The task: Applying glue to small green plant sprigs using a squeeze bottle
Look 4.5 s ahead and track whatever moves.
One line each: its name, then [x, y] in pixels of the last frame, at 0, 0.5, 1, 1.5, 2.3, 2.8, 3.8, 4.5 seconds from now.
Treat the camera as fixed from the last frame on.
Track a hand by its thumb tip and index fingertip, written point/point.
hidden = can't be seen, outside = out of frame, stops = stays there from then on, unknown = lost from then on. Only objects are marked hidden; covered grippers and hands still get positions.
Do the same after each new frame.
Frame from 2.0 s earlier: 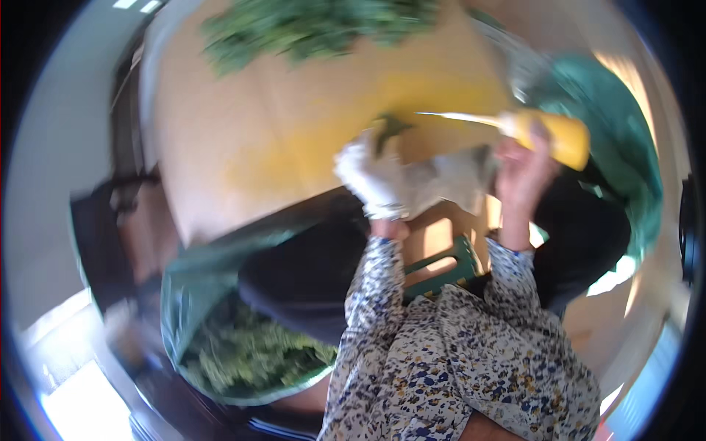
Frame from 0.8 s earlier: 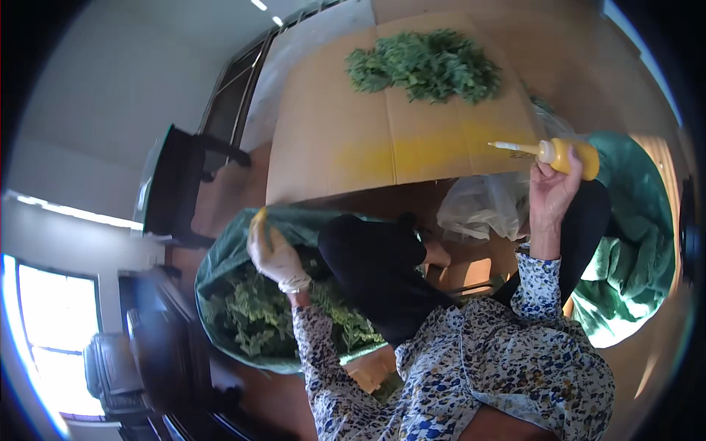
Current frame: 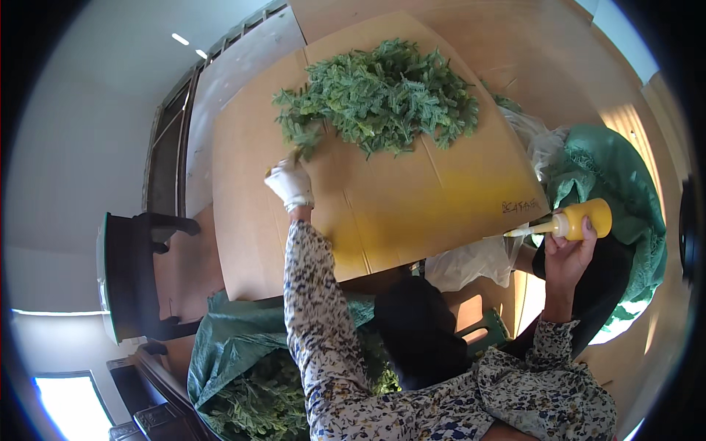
yellow squeeze bottle: [581, 220] [529, 171] [443, 163] [439, 161] [508, 170] [508, 172] [478, 183] [481, 180]
small green fir sprig: [304, 141] [412, 205] [405, 211] [409, 211] [418, 210] stops
left hand: [297, 159]/[297, 150] [390, 219]/[393, 208] [390, 221]/[389, 204] [411, 221]/[405, 203] [416, 226]/[406, 204] [409, 231]/[403, 206] stops
right hand: [588, 218]/[576, 210] [549, 173]/[518, 159] [441, 160]/[424, 162] [434, 158]/[423, 159] [509, 167]/[491, 160] [507, 169]/[491, 160] [456, 191]/[454, 185] [462, 184]/[460, 180]

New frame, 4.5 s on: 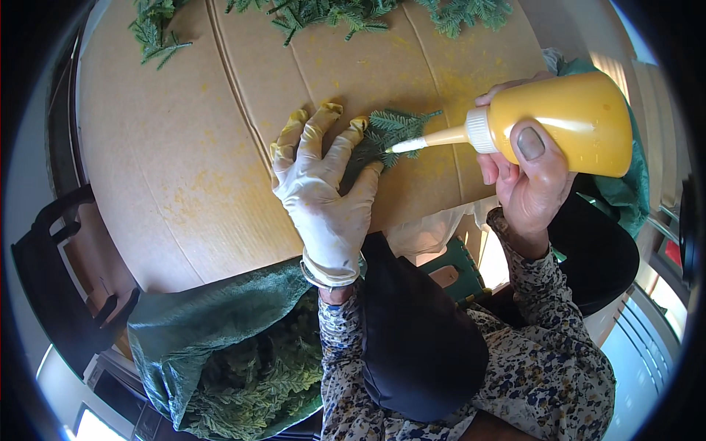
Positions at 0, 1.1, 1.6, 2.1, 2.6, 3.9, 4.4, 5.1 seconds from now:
yellow squeeze bottle: [552, 125] [571, 111] [584, 105] [599, 124] [584, 118] [633, 149] [648, 166] [628, 197]
small green fir sprig: [384, 138] [384, 140] [386, 139] [387, 142] [387, 144] [290, 286] hidden hidden
left hand: [370, 170]/[360, 130] [368, 169]/[358, 133] [366, 172]/[357, 135] [365, 173]/[357, 137] [366, 176]/[358, 139] [294, 302]/[271, 311] [218, 431]/outside [141, 78]/[141, 38]
right hand: [522, 122]/[493, 101] [548, 107]/[516, 85] [560, 105]/[551, 89] [590, 114]/[556, 92] [568, 110]/[537, 85] [636, 147]/[608, 104] [655, 170]/[636, 145] [636, 193]/[628, 184]

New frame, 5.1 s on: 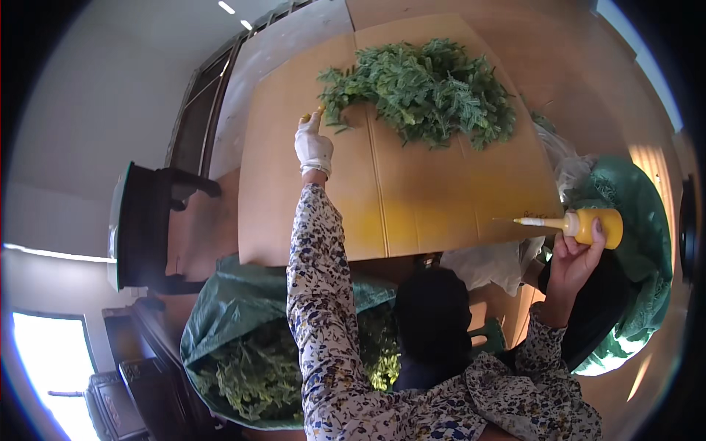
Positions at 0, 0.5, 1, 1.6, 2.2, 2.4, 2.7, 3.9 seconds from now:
yellow squeeze bottle: [592, 227] [576, 202] [460, 149] [462, 152] [464, 152] [462, 152] [463, 153] [511, 168]
small green fir sprig: [332, 111] [405, 187] [413, 196] [422, 194] stops
left hand: [316, 132]/[322, 109] [413, 201]/[410, 187] [437, 213]/[428, 196] [410, 191]/[410, 184] [416, 207]/[406, 194] [411, 207]/[413, 197] [418, 206]/[415, 193] [417, 210]/[381, 179]
right hand: [598, 222]/[591, 218] [585, 201]/[577, 198] [453, 146]/[444, 149] [457, 150]/[446, 151] [461, 148]/[451, 151] [460, 148]/[449, 151] [462, 149]/[452, 152] [512, 166]/[496, 155]

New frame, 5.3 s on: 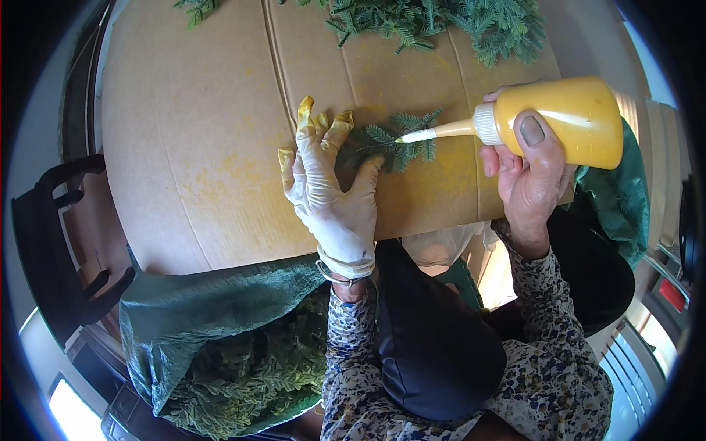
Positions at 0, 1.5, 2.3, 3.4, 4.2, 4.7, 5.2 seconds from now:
yellow squeeze bottle: [550, 122] [618, 131] [591, 93] [576, 50] [541, 27] [533, 37] [599, 74]
small green fir sprig: [389, 142] [397, 148] [404, 144] [401, 146] [398, 152] [400, 155] [404, 148]
left hand: [380, 158]/[335, 120] [394, 189]/[363, 126] [411, 163]/[385, 128] [407, 168]/[381, 131] [403, 172]/[377, 139] [403, 174]/[376, 141] [408, 165]/[398, 131]
right hand: [532, 120]/[506, 99] [635, 134]/[597, 103] [582, 88]/[546, 65] [567, 49]/[535, 38] [525, 32]/[504, 24] [523, 49]/[490, 41] [617, 84]/[591, 60]

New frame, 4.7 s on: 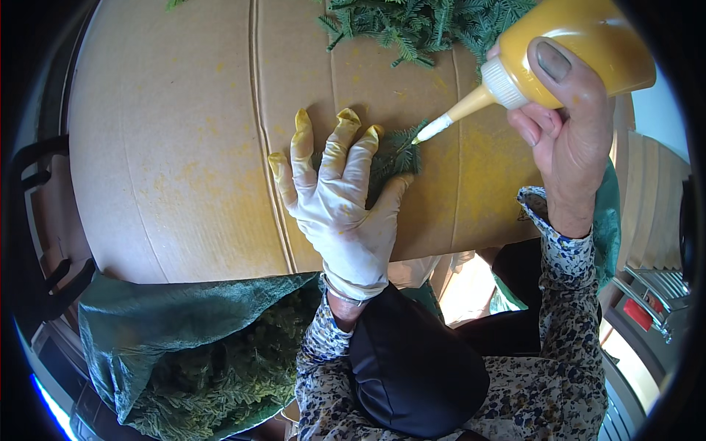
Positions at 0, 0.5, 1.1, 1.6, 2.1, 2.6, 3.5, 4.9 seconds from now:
yellow squeeze bottle: [571, 52] [608, 98] [666, 171] [664, 338] [641, 259] [636, 269] [574, 161] [589, 192]
small green fir sprig: hidden hidden hidden hidden hidden outside [438, 176] [448, 182]
left hand: [394, 179]/[370, 138] [399, 170]/[395, 130] outside outside outside outside [411, 186]/[400, 161] [429, 200]/[412, 172]
right hand: [562, 61]/[522, 46] [626, 110]/[600, 83] [677, 178]/[651, 135] unknown

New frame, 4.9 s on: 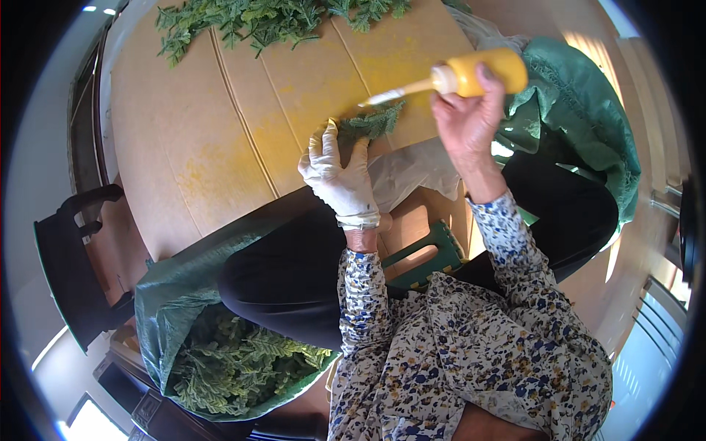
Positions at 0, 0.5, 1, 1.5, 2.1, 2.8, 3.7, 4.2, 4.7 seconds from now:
yellow squeeze bottle: [482, 74] [484, 90] [464, 87] [484, 83] [501, 75] [518, 66] [479, 52] [567, 91] [572, 101]
small green fir sprig: [370, 125] [365, 124] [364, 126] [366, 124] [369, 122] [372, 121] [189, 374] hidden hidden
left hand: [363, 143]/[334, 126] [368, 141]/[312, 122] [366, 142]/[314, 122] [368, 141]/[314, 122] [367, 143]/[315, 122] [363, 139]/[328, 118] [207, 379]/[205, 398] [213, 130]/[207, 109] outside
right hand: [486, 68]/[465, 64] [463, 84]/[454, 85] [433, 87]/[430, 90] [454, 80]/[449, 81] [475, 68]/[477, 71] [499, 57]/[502, 60] [467, 40]/[451, 36] [569, 78]/[554, 72] [578, 92]/[564, 90]

